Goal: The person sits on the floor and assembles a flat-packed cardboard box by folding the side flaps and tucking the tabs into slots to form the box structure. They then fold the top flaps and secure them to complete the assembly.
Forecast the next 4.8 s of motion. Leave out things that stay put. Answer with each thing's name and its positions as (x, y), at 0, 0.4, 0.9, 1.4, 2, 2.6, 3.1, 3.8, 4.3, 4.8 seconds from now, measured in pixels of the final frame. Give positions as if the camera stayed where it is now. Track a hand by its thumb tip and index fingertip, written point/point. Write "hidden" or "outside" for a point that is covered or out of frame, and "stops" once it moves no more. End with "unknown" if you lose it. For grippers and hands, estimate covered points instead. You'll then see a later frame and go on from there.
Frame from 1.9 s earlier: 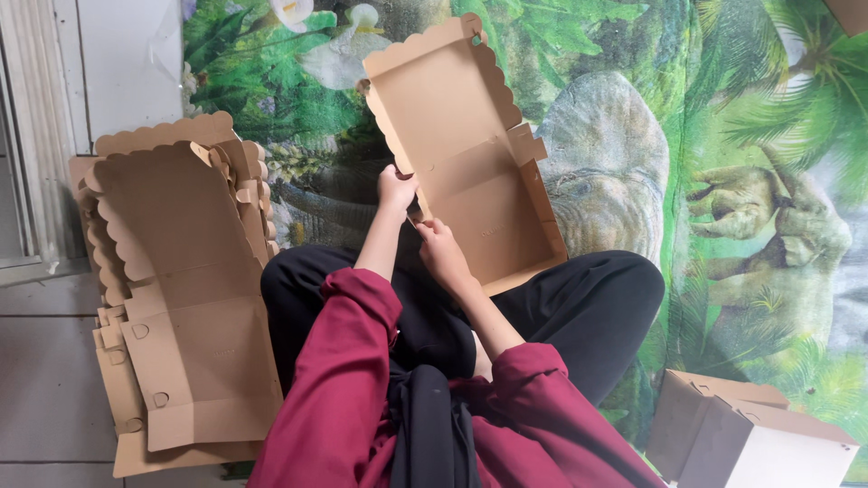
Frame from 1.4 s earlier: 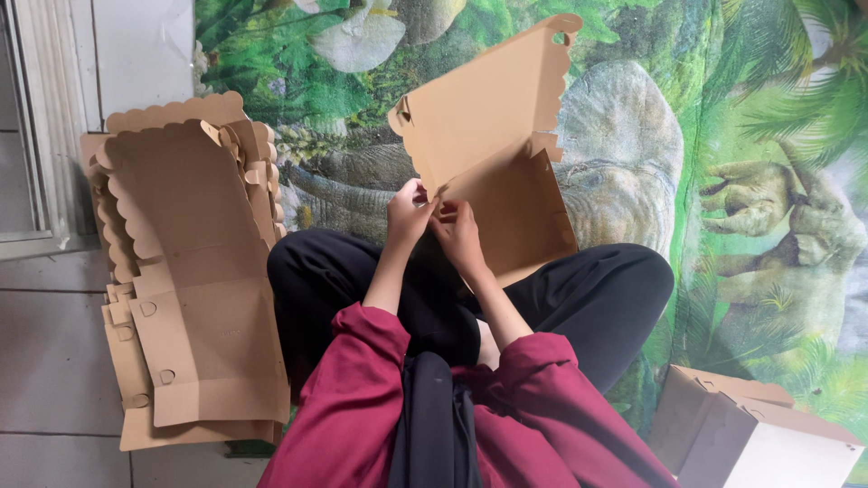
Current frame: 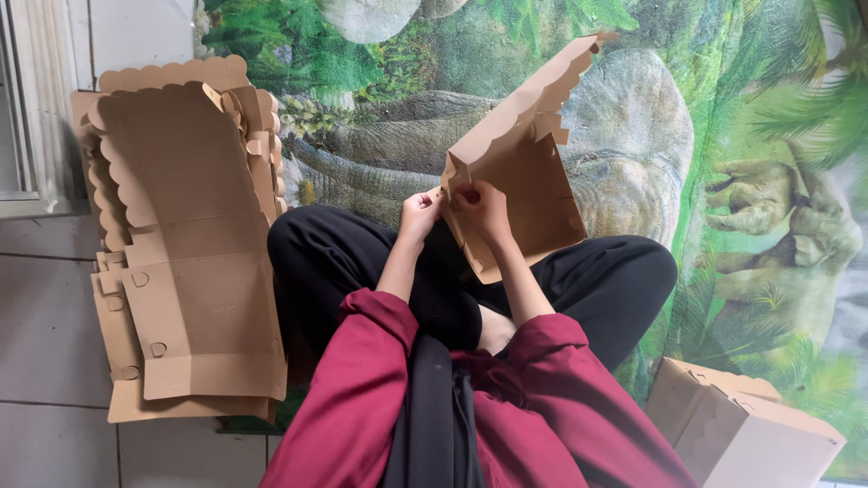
brown cardboard box with scalloped lid: (513, 169) (512, 171) (511, 165) (507, 165) (507, 143) (511, 120) (511, 116) (503, 135) (499, 144) (491, 141)
left hand: (447, 194)/(442, 198) (448, 194)/(444, 195) (451, 197)/(445, 196) (443, 199)/(424, 204) (442, 160)/(431, 164) (437, 124)/(431, 121) (444, 134)/(434, 127) (432, 132)/(422, 128) (440, 127)/(426, 120) (431, 139)/(428, 135)
right hand: (454, 199)/(458, 192) (448, 203)/(451, 195) (450, 197)/(450, 190) (447, 200)/(456, 198) (444, 170)/(448, 167) (451, 131)/(452, 130) (451, 121)/(451, 126) (449, 128)/(448, 130) (441, 127)/(438, 128) (534, 167)/(529, 160)

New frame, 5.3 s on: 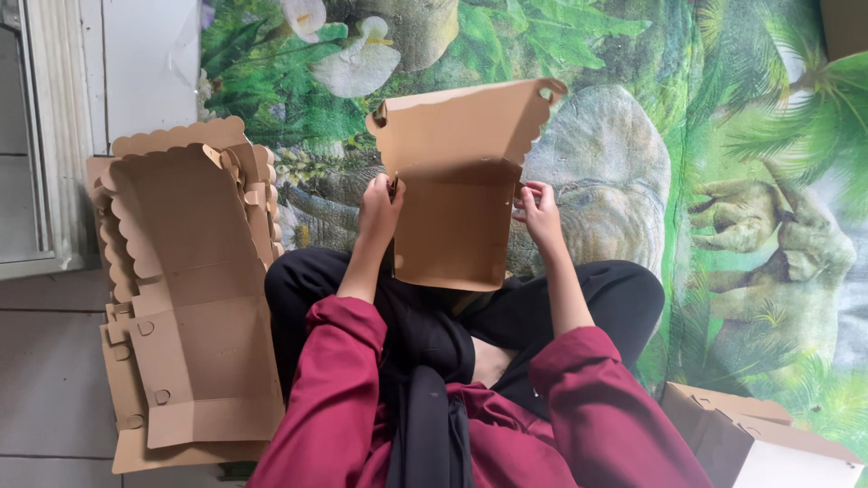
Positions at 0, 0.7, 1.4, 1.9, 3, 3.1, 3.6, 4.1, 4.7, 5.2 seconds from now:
brown cardboard box with scalloped lid: (458, 180) (452, 180) (449, 196) (447, 202) (440, 200) (440, 201) (439, 206) (439, 207) (441, 209) (447, 187)
left hand: (399, 190)/(388, 190) (472, 220)/(465, 215) (489, 195)/(479, 193) (487, 195)/(486, 193) (490, 189)/(478, 190) (487, 191)/(477, 192) (499, 191)/(491, 188) (496, 193)/(487, 192) (492, 196)/(482, 191) (502, 209)/(497, 210)
right hand: (526, 188)/(528, 183) (515, 181)/(512, 164) (517, 192)/(514, 184) (505, 204)/(506, 200) (498, 187)/(499, 183) (498, 190)/(498, 185) (496, 186)/(496, 187) (497, 186)/(496, 187) (498, 197)/(498, 192) (503, 164)/(505, 162)

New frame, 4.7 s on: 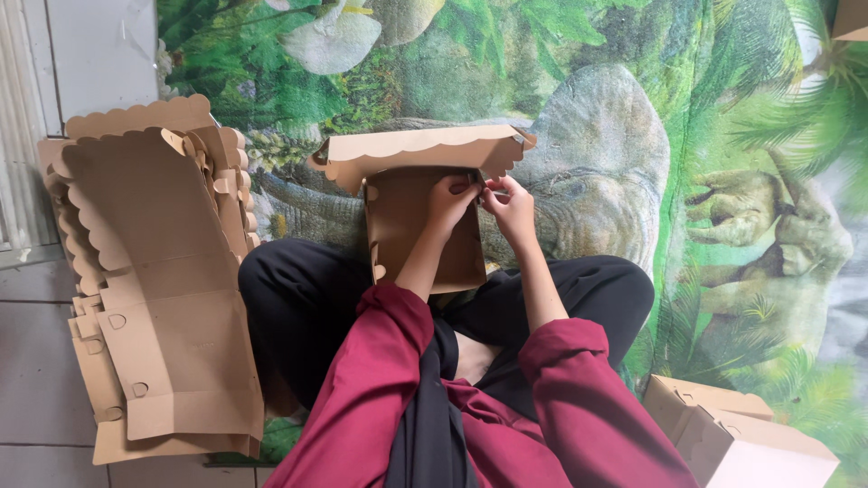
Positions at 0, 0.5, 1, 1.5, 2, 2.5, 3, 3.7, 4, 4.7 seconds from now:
brown cardboard box with scalloped lid: (425, 201) (432, 177) (429, 162) (423, 166) (416, 168) (422, 200) (421, 203) (425, 206) stops
left hand: (480, 187)/(469, 180) (489, 202)/(485, 202) (494, 206)/(492, 194) (499, 201)/(496, 199) (468, 169)/(463, 176) (470, 193)/(468, 188) (468, 199)/(464, 194) (474, 199)/(472, 200) stops
right hand: (485, 190)/(485, 184) (491, 153)/(494, 150) (478, 142)/(479, 140) (468, 157)/(472, 152) (473, 191)/(474, 181) (485, 181)/(491, 174) (468, 186)/(477, 176) (470, 194)/(480, 182) stops

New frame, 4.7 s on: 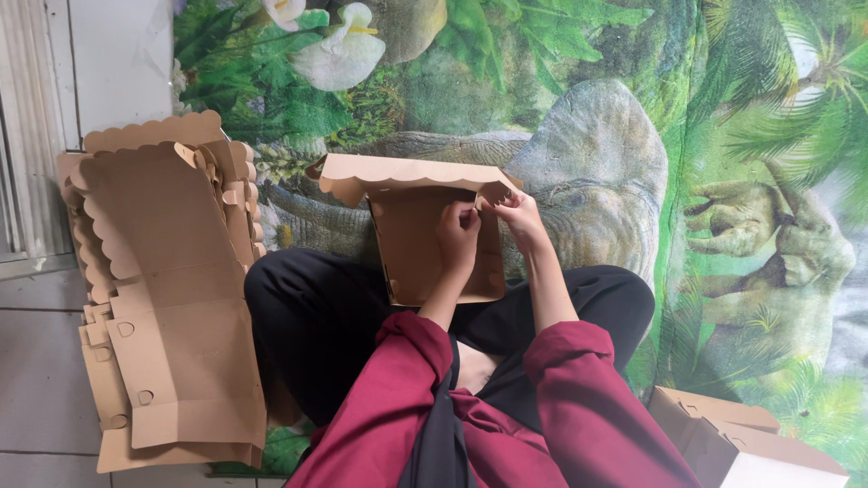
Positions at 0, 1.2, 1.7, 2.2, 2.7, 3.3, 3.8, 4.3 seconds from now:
left hand: (474, 212)/(472, 208) (475, 211)/(475, 204) (475, 202)/(469, 191) (473, 200)/(469, 190) (474, 198)/(467, 195) (476, 201)/(474, 196) (481, 195)/(478, 190) (468, 197)/(468, 194)
right hand: (473, 200)/(482, 187) (472, 200)/(482, 189) (476, 199)/(491, 197) (475, 196)/(486, 196) (484, 203)/(492, 207) (494, 194)/(496, 190) (486, 192)/(493, 190) (483, 202)/(482, 196)

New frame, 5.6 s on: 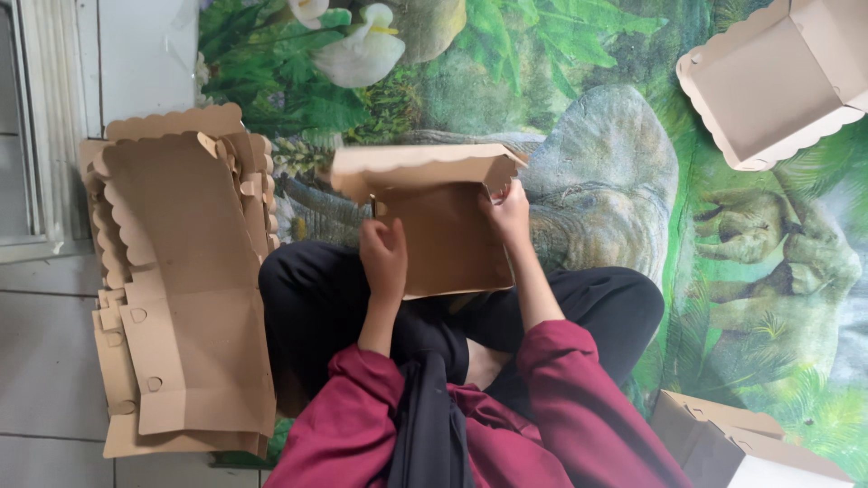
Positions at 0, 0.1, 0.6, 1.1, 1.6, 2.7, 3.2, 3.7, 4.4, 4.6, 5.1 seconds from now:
brown cardboard box with scalloped lid: (439, 214) (443, 210) (468, 188) (469, 183) (467, 208) (459, 219) (462, 209) (464, 212) (467, 214) (474, 210) (477, 210)
left hand: (393, 220)/(386, 234) (389, 212)/(374, 221) (410, 162)/(409, 178) (419, 165)/(409, 173) (403, 168)/(405, 151) (400, 249)/(389, 229) (408, 248)/(400, 229) (409, 252)/(401, 232) (417, 272)/(415, 269) (429, 271)/(425, 269) (435, 266)/(429, 268)
right hand: (479, 199)/(500, 195) (478, 199)/(486, 200) (528, 183)/(524, 187) (525, 161)/(546, 148) (531, 188)/(522, 161) (486, 288)/(492, 241) (509, 257)/(541, 241) (408, 288)/(420, 268) (424, 271)/(428, 272) (442, 267)/(442, 267) (446, 269)/(447, 266)

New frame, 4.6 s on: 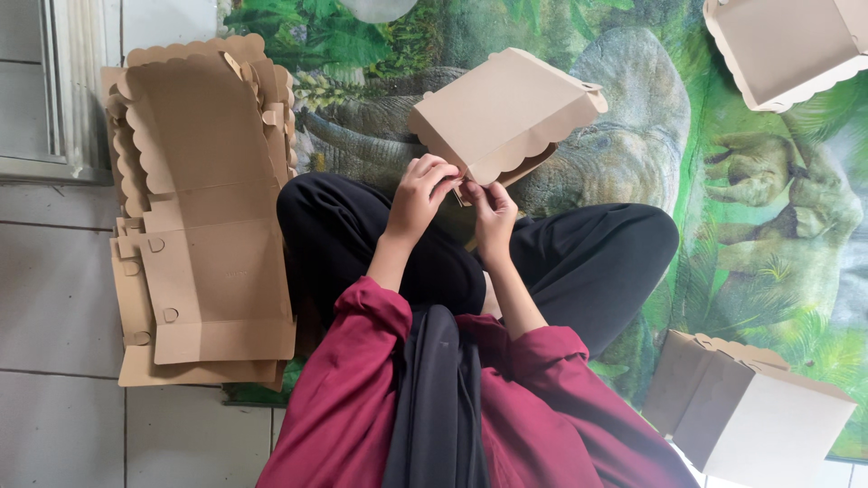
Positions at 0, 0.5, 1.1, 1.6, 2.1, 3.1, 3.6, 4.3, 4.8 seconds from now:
left hand: (459, 180)/(455, 177) (465, 176)/(459, 177) (465, 179)/(459, 184) (465, 180)/(463, 182) (475, 178)/(474, 177) (480, 165)/(473, 162) (480, 175)/(471, 171) (476, 180)/(474, 173) (475, 186)/(476, 178)
right hand: (469, 182)/(469, 183) (473, 186)/(474, 183) (471, 187)/(473, 179) (477, 187)/(477, 183) (489, 189)/(494, 190) (499, 170)/(496, 169) (486, 178)/(496, 174) (487, 185)/(494, 178) (481, 191)/(491, 185)

